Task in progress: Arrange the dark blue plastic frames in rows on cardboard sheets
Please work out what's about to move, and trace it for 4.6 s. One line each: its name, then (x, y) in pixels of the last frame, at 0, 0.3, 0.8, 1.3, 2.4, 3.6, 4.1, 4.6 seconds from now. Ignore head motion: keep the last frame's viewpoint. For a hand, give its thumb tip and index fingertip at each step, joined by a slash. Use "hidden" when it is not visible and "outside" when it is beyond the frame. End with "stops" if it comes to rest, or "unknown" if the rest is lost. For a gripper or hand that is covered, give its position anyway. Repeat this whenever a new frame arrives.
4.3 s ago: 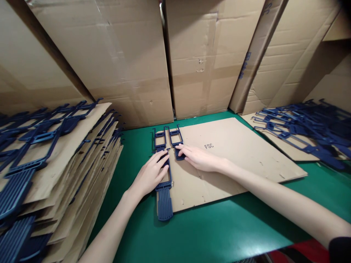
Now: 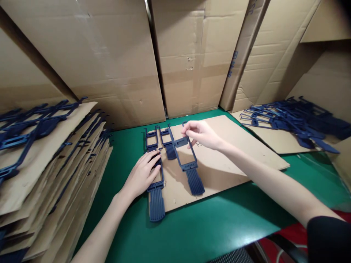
long dark blue plastic frame: (187, 161) (186, 175) (187, 177) (180, 179) (178, 177) (175, 179) stops
right hand: (184, 132)/(184, 135) (180, 147)/(174, 152) (187, 154)/(178, 157) (184, 155)/(179, 156) (175, 162)/(173, 158) (181, 166)/(169, 171) (180, 168)/(175, 171) (175, 161)/(165, 156)

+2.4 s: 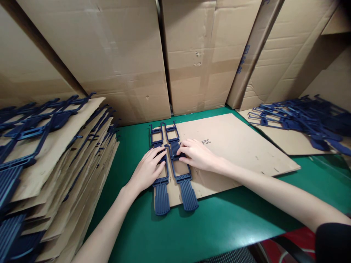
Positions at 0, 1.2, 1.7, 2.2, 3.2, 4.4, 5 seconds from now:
long dark blue plastic frame: (183, 173) (181, 174) (181, 174) (181, 174) (181, 175) (199, 200) (199, 200)
left hand: (165, 162)/(170, 152) (164, 163)/(168, 149) (164, 163)/(169, 152) (165, 161)/(170, 152) (168, 156)/(169, 143) (265, 257)/outside (249, 243)/(245, 247)
right hand: (180, 158)/(178, 155) (187, 162)/(175, 167) (188, 163)/(183, 166) (181, 157)/(172, 152) (169, 161)/(168, 143) (231, 219)/(208, 243) (258, 225)/(243, 243)

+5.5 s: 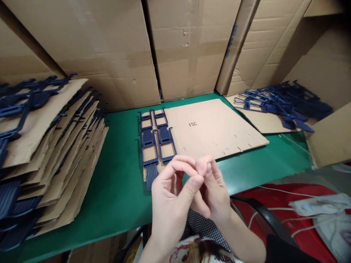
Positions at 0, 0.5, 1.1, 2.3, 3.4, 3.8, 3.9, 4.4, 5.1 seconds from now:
left hand: (200, 173)/(198, 178) (177, 171)/(177, 178) (176, 174)/(177, 180) (173, 173)/(173, 180) (182, 185)/(185, 191) (184, 186)/(186, 193) (184, 186)/(186, 192) (174, 179)/(172, 186) (167, 171)/(163, 178)
right hand: (207, 164)/(197, 177) (188, 194)/(187, 181) (188, 194)/(185, 184) (183, 185)/(187, 186) (186, 196)/(188, 199) (190, 195)/(193, 199) (190, 194)/(192, 200) (192, 189)/(197, 193) (186, 176)/(187, 181)

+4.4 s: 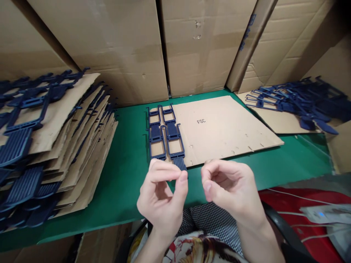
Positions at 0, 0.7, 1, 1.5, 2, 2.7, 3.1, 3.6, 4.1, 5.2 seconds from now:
short dark blue plastic frame: hidden hidden hidden hidden hidden hidden hidden (254, 96) (263, 98) (195, 115)
left hand: (184, 173)/(183, 180) (178, 165)/(174, 172) (184, 164)/(180, 168) (206, 148)/(202, 153) (233, 116)/(230, 120) (204, 121)/(203, 121) (195, 117)/(188, 113) (156, 90)/(153, 90) (167, 108)/(169, 106) (179, 127)/(175, 115)
right hand: (202, 184)/(208, 189) (197, 171)/(197, 176) (196, 171)/(195, 170) (215, 160)/(212, 149) (243, 129)/(242, 117) (214, 117)/(211, 126) (203, 109)/(196, 116) (254, 97)/(251, 98) (266, 100)/(265, 103) (192, 119)/(187, 114)

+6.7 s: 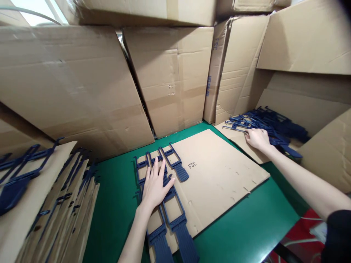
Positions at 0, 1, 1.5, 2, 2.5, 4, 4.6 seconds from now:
long dark blue plastic frame: (247, 131) (214, 161) (199, 187) (200, 192) (197, 194) (194, 191) (190, 193)
left hand: (173, 177)/(166, 160) (174, 179)/(168, 162) (174, 180)/(168, 164) (174, 179)/(167, 165) (175, 181)/(168, 167) (172, 177)/(173, 172) (192, 182)/(187, 165)
right hand: (248, 134)/(247, 133) (214, 166)/(218, 169) (195, 198)/(199, 201) (187, 201)/(191, 183) (183, 178)/(179, 167) (190, 179)/(186, 171) (251, 137)/(259, 134)

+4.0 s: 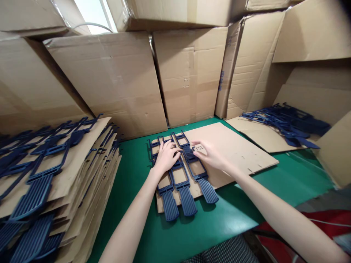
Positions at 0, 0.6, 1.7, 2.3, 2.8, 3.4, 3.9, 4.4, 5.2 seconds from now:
pile of dark blue plastic frames: (285, 123) (285, 123) (285, 123) (275, 116) (271, 121) (261, 123) (265, 125) stops
dark blue plastic frame: hidden hidden hidden hidden hidden (255, 140) (258, 143) (264, 142) hidden
left hand: (179, 153)/(181, 150) (196, 158)/(193, 146) (196, 157)/(192, 146) (194, 158)/(193, 145) (190, 161)/(192, 146) (194, 157)/(192, 145) stops
right hand: (195, 152)/(192, 145) (261, 129)/(271, 127) (220, 141)/(215, 139) (282, 103)/(288, 107) (273, 105)/(284, 108) (257, 116)/(263, 113) (260, 145)/(263, 147) (260, 144)/(266, 147) (230, 150)/(225, 142)

